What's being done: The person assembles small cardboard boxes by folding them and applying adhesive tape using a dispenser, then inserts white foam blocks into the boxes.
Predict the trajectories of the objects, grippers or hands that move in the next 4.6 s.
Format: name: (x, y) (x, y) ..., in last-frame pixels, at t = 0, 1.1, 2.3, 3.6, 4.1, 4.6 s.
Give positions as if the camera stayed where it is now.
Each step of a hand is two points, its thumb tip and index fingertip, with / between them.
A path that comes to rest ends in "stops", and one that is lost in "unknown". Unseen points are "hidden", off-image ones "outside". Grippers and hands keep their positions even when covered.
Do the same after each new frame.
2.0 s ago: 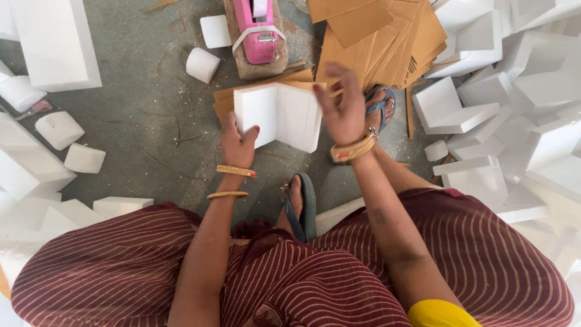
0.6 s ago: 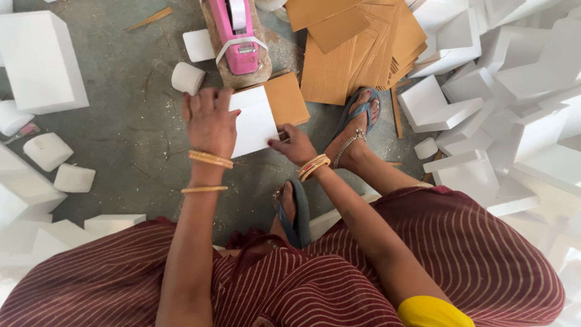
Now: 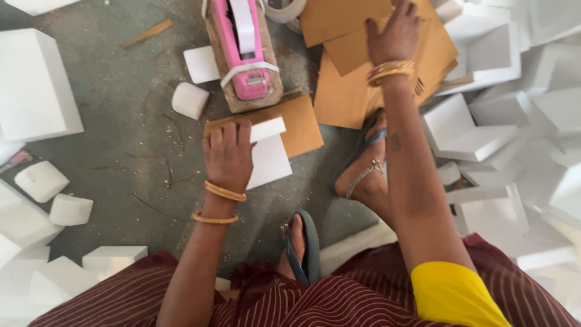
white L-shaped foam piece: (263, 153) (263, 144) (260, 131) (258, 131) (261, 132) (263, 130)
folded brown cardboard sheet: (345, 18) (256, 222) (241, 172) (250, 171) (252, 165) (256, 161)
right hand: (369, 21)/outside (296, 168)/(295, 154) (262, 182)/(269, 155) (263, 138)/(268, 113) (269, 137)/(275, 111) (259, 59)/(258, 66)

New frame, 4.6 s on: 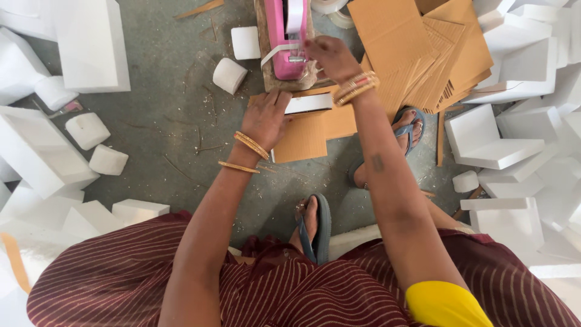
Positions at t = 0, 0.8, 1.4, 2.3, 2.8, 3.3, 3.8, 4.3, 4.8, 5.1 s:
white L-shaped foam piece: (300, 112) (301, 114) (302, 115) (299, 125) (303, 134) (302, 133) (272, 104) (293, 112) stops
folded brown cardboard sheet: (300, 132) (294, 134) (300, 135) (298, 144) (302, 150) (302, 150) (272, 112) (290, 123) (292, 127) (296, 129)
left hand: (289, 119)/(287, 97) (291, 121)/(288, 98) (287, 123)/(289, 102) (289, 129)/(292, 109) (286, 138)/(293, 118) (287, 138)/(288, 116) (248, 121)/(234, 115) (319, 178)/(313, 175) (285, 116)/(287, 78) (286, 119)/(286, 84)
right hand: (306, 44)/(303, 51) (300, 119)/(303, 121) (319, 121)/(335, 116) (296, 92)/(305, 51) (296, 116)/(309, 67) (323, 99)/(331, 82) (297, 146)/(306, 126) (317, 115)/(311, 87) (313, 115)/(306, 81) (308, 119)/(325, 72)

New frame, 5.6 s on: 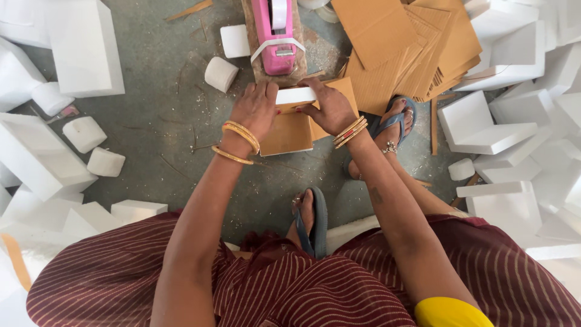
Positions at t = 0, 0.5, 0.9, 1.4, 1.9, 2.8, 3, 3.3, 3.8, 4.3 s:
white L-shaped foam piece: (290, 105) (286, 105) (292, 104) (292, 102) (290, 110) (294, 124) (296, 133) (296, 126) (298, 115) (292, 114)
folded brown cardboard sheet: (287, 123) (286, 122) (287, 122) (289, 122) (290, 126) (296, 141) (299, 152) (294, 141) (292, 134) (296, 130)
left hand: (275, 109)/(272, 89) (275, 110)/(270, 93) (280, 108)/(277, 89) (274, 108)/(276, 89) (279, 114)/(275, 98) (281, 130)/(284, 112) (286, 137)/(289, 121) (285, 122)/(285, 105) (280, 116)/(283, 98) (274, 119)/(266, 102)
right hand: (300, 109)/(304, 85) (284, 35)/(290, 45) (293, 130)/(294, 125) (293, 111)/(321, 101) (311, 80)/(314, 52) (291, 103)/(295, 59) (297, 115)/(313, 63) (302, 102)/(317, 59) (289, 123)/(320, 77) (296, 127)/(329, 95)

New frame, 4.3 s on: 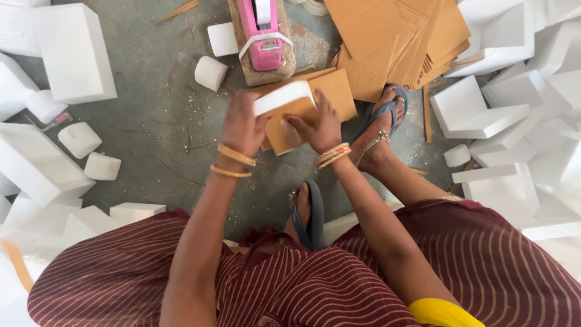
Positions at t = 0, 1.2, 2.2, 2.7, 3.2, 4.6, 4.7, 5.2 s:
white L-shaped foam piece: (284, 107) (284, 97) (286, 94) (279, 97) (277, 98) (294, 127) stops
folded brown cardboard sheet: (289, 123) (286, 106) (287, 108) (282, 104) hidden hidden hidden hidden
left hand: (266, 112)/(258, 96) (273, 106)/(260, 82) (270, 99)/(258, 74) (270, 107)/(257, 83) (271, 108)/(259, 85) (279, 137)/(279, 117) stops
right hand: (289, 120)/(320, 88) (281, 33)/(282, 42) (284, 108)/(295, 114) (296, 71)/(296, 52) (272, 64)/(277, 32) (302, 97)/(312, 70) (292, 118)/(299, 89) (293, 107)/(296, 85)

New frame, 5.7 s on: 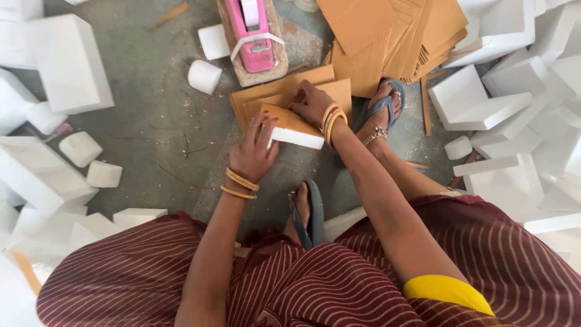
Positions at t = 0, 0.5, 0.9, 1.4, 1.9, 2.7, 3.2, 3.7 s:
white L-shaped foam piece: (290, 127) (282, 108) (292, 120) (279, 130) (274, 126) (304, 105) (280, 149) (283, 129)
folded brown cardboard sheet: hidden (283, 109) (294, 124) (289, 148) (287, 148) (302, 124) hidden hidden
left hand: (276, 141)/(274, 119) (255, 117)/(253, 108) (266, 125)/(258, 108) (291, 139)/(226, 100) (286, 131)/(230, 93) (287, 139)/(260, 85) (262, 125)/(246, 94) (255, 116)/(250, 88)
right hand: (292, 107)/(300, 94) (315, 107)/(321, 88) (323, 118)/(319, 101) (316, 143)/(315, 111) (307, 142)/(314, 106) (335, 123)/(339, 89) (322, 146)/(329, 85) (328, 128)/(334, 92)

